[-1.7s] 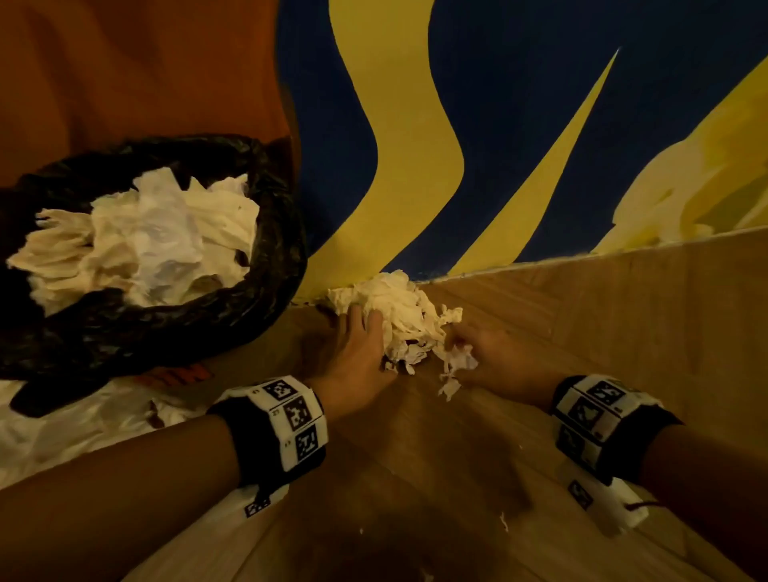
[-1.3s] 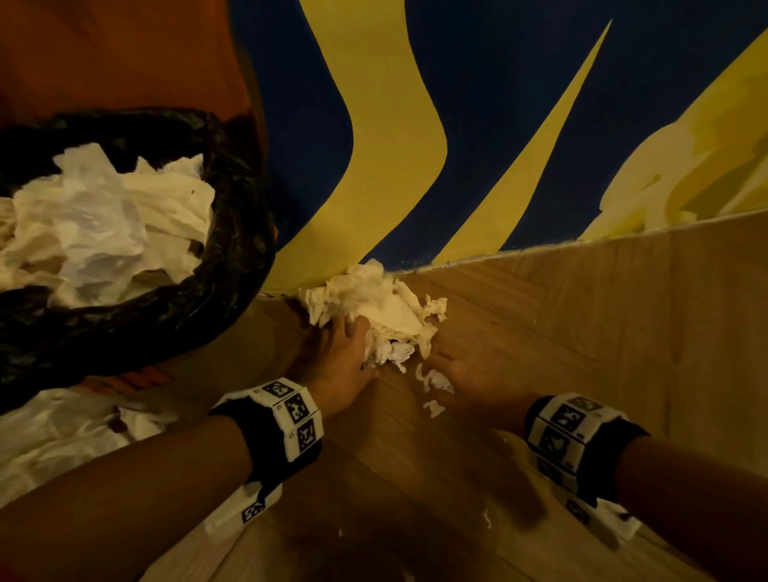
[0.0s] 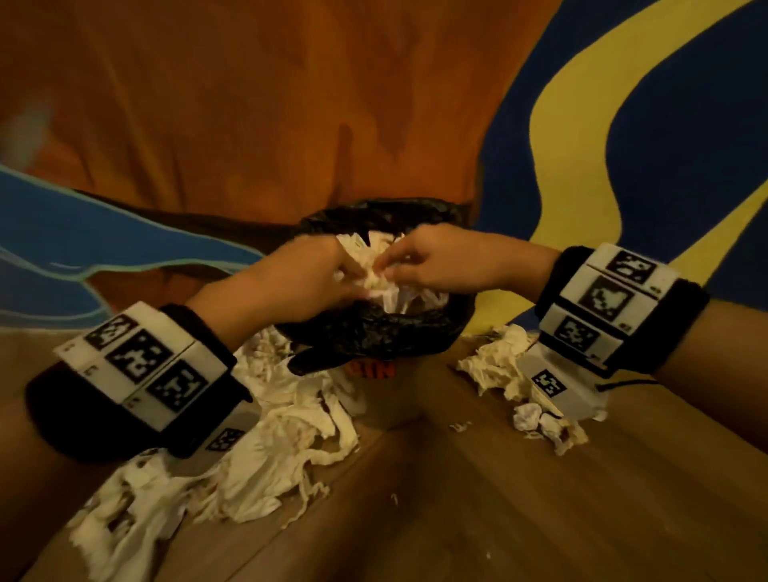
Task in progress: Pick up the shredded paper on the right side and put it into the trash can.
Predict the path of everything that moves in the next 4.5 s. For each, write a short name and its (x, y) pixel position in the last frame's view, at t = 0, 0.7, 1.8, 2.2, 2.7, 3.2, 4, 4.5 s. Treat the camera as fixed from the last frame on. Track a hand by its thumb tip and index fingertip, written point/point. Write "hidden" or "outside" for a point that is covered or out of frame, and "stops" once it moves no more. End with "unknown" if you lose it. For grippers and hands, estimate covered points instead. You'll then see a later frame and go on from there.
small crumpled paper ball: (527, 418) (527, 418) (524, 423) (527, 382) (533, 307) (374, 260) hidden hidden
small white paper scrap: hidden hidden hidden (634, 388) (504, 241) hidden hidden hidden
clump of shredded white paper: (496, 360) (496, 360) (496, 360) (496, 360) (496, 360) (496, 360) (496, 360) (514, 379)
left hand: (369, 285)/(367, 274) (378, 235)/(377, 236) (541, 442)/(562, 429) (525, 452)/(548, 439) (575, 343)/(599, 328) (395, 269)/(385, 246) (482, 424)/(496, 385) (478, 392)/(481, 389)
right hand: (380, 272)/(369, 272) (395, 258)/(385, 261) (585, 386)/(567, 375) (620, 387)/(613, 385) (500, 247)/(501, 241) (470, 232)/(457, 233) (537, 448)/(537, 390) (547, 452)/(527, 426)

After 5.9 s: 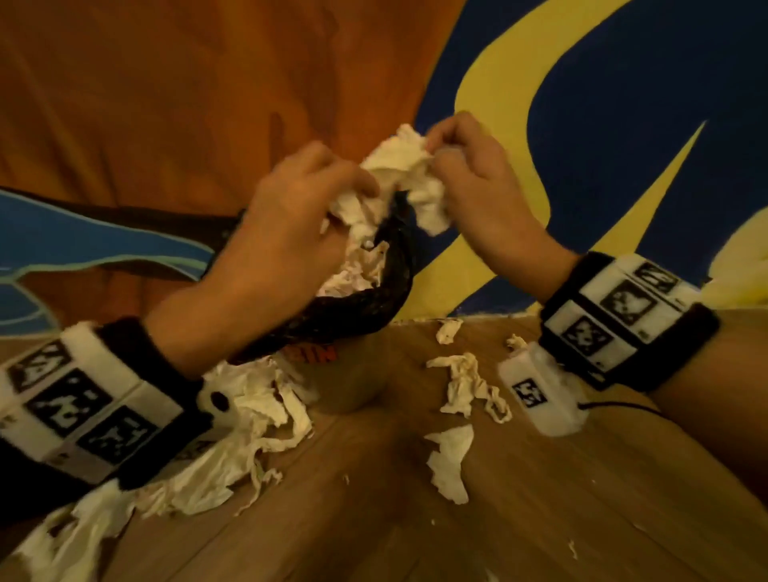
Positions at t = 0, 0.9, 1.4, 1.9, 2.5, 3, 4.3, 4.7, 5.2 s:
clump of shredded white paper: (394, 180) (337, 253) (337, 253) (337, 253) hidden hidden hidden hidden hidden
twisted white paper shreds: (466, 384) (466, 384) (466, 384) (466, 384) (483, 351) (480, 362) (307, 228) (311, 249) (338, 255)
left hand: (336, 219)/(370, 187) (336, 221)/(326, 214) (474, 364)/(507, 353) (454, 467)/(473, 437) (474, 328)/(453, 308) (444, 345)/(446, 344) (299, 234)/(282, 227) (305, 283)/(307, 276) (313, 238)/(307, 246)
right hand: (433, 158)/(425, 159) (392, 186)/(369, 208) (519, 332)/(504, 335) (515, 363)/(498, 341) (470, 398)/(478, 378) (531, 378)/(521, 377) (327, 225)/(326, 199) (318, 276)/(343, 295) (463, 307)/(453, 310)

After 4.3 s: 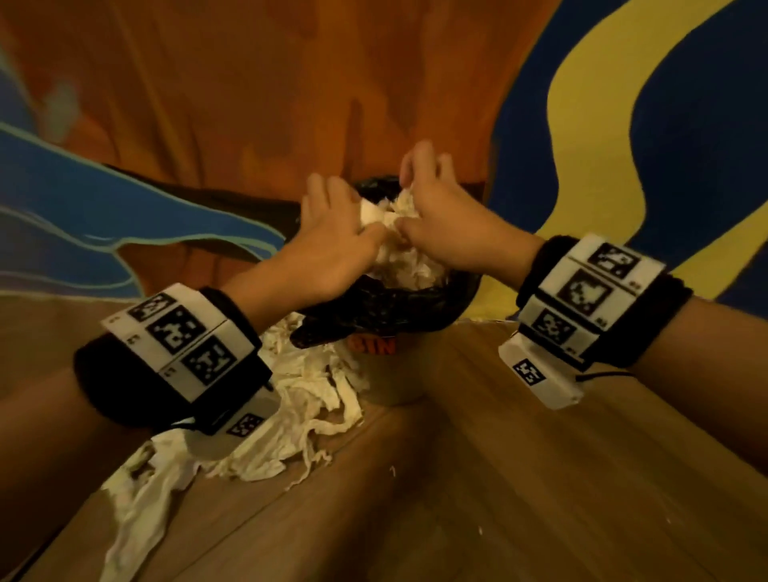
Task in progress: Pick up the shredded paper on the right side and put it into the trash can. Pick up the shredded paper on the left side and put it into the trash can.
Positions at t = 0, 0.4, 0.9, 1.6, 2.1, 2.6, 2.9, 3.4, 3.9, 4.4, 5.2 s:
twisted white paper shreds: (386, 218) (383, 240) (411, 248) hidden hidden hidden hidden hidden hidden hidden hidden
thin white paper strip: (310, 462) (310, 462) (310, 462) (310, 462) (310, 462) (238, 408) (240, 275) (307, 275) (271, 286) hidden hidden
crumpled white paper wad: hidden hidden hidden hidden hidden hidden (212, 380) (141, 370) (227, 209) (336, 259) hidden
left hand: (373, 224)/(357, 216) (372, 274)/(374, 267) (388, 229)/(379, 236) (241, 367)/(234, 340) (268, 453)/(296, 404) (222, 409)/(241, 374) (211, 394)/(214, 373) (124, 380)/(157, 350) (232, 201)/(202, 167) (307, 264)/(330, 263) (139, 564)/(150, 473)
right hand: (402, 216)/(404, 189) (387, 268)/(408, 289) (531, 312)/(519, 314) (441, 425)/(429, 433) (334, 432)/(333, 412) (238, 404)/(221, 407) (253, 208)/(230, 218) (319, 246)/(324, 248) (213, 209)/(214, 186) (343, 270)/(367, 287) (207, 432)/(213, 416)

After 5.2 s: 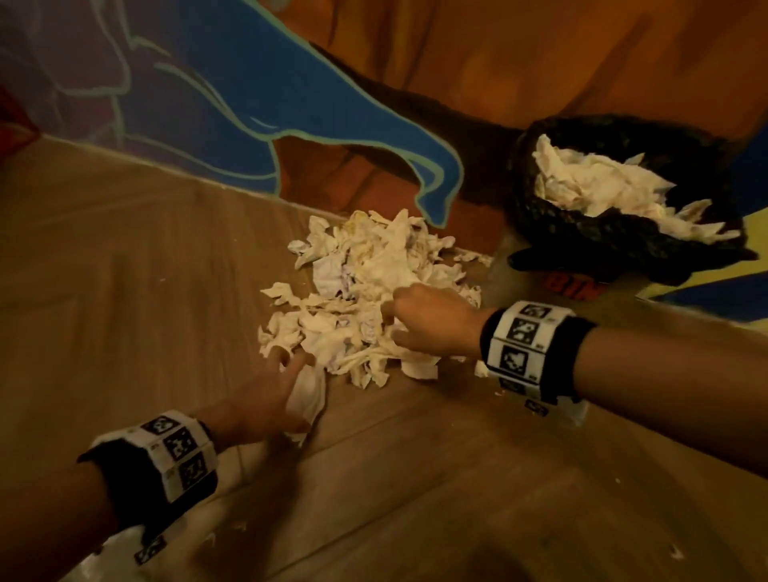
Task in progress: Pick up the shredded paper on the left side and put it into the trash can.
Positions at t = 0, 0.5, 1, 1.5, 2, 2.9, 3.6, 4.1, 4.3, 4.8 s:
bunch of long white paper strips: (306, 394) (359, 342) (476, 135) (650, 81) (624, 193) (612, 172) (612, 172) hidden hidden hidden
wide torn white paper bunch: hidden hidden hidden hidden hidden (428, 345) (428, 345) (422, 350) (420, 323) (513, 155)
left hand: (314, 425)/(316, 354) (312, 363)/(314, 354) (410, 124)/(413, 123) outside (565, 195)/(572, 213) (498, 200)/(514, 180) (396, 351)/(401, 333) (392, 361)/(411, 354) (385, 333)/(401, 324) (401, 202)/(413, 204)
right hand: (390, 330)/(388, 318) (406, 331)/(397, 332) (550, 116)/(546, 119) (683, 171)/(690, 163) (639, 204)/(685, 233) (602, 214)/(593, 222) (424, 266)/(412, 267) (445, 325)/(424, 319) (443, 291)/(425, 288) (604, 107)/(583, 150)

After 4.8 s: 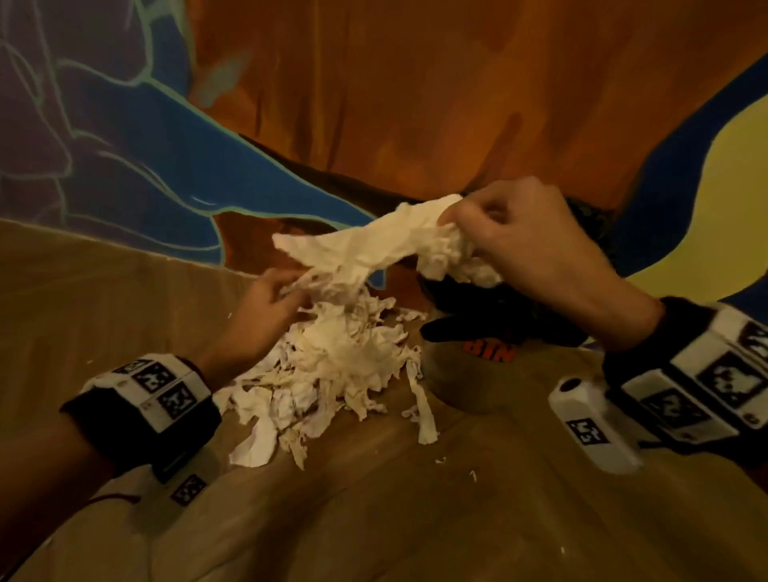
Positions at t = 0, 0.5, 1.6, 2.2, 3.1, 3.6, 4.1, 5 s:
wide torn white paper bunch: (390, 242) (516, 247) hidden (536, 254) (536, 254) hidden hidden hidden
handful of white paper shreds: hidden hidden hidden (289, 383) (341, 241) (522, 261) (515, 255) (517, 255)
left hand: (312, 279)/(323, 282) (476, 232)/(485, 201) (361, 292)/(374, 290) (270, 452)/(282, 397) (292, 287)/(284, 281) (465, 220)/(473, 217) (495, 265)/(483, 273) (345, 371)/(351, 351)
right hand: (459, 201)/(457, 234) (559, 275)/(555, 253) (378, 232)/(373, 238) (319, 391)/(292, 363) (355, 242)/(356, 247) (542, 294)/(541, 301) (527, 294)/(553, 298) (355, 355)/(352, 356)

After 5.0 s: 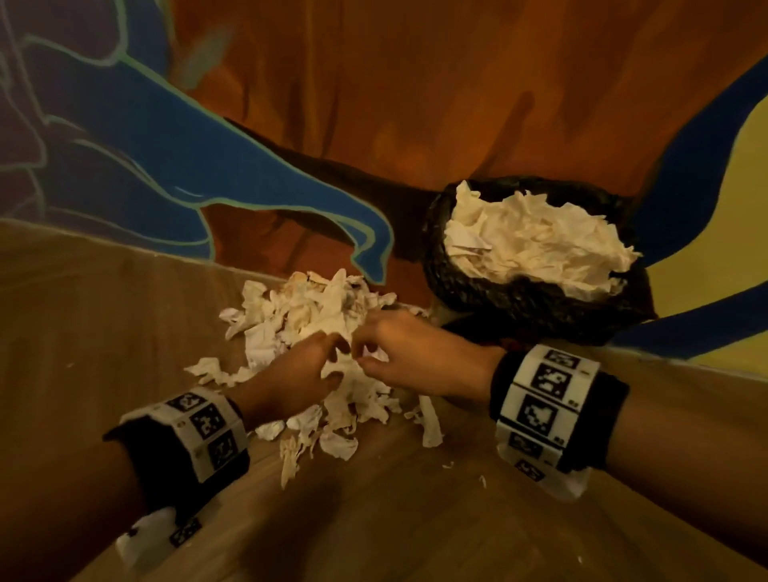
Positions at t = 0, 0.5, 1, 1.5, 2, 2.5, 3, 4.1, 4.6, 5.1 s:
handful of white paper scraps: hidden (382, 399) (389, 431) (467, 228) (532, 254) hidden hidden hidden hidden hidden
crumpled white paper ball: hidden hidden hidden (290, 442) (290, 442) (290, 442) hidden (301, 439) (363, 276) (532, 229)
small white paper shred: hidden hidden hidden hidden hidden hidden hidden (378, 421) (570, 219) (553, 242)
left hand: (346, 373)/(352, 351) (343, 433)/(333, 373) (327, 429)/(342, 410) (385, 276)/(379, 268) (515, 255)/(521, 252) (407, 273)/(420, 264) (308, 455)/(317, 398) (320, 446)/(322, 424) (374, 284)/(369, 256) (531, 251)/(524, 232)
right hand: (357, 357)/(353, 358) (385, 424)/(366, 386) (382, 422)/(372, 410) (461, 222)/(452, 209) (539, 273)/(527, 280) (442, 226)/(440, 236) (388, 405)/(371, 398) (379, 423)/(367, 423) (542, 236)/(538, 228) (566, 278)/(545, 263)

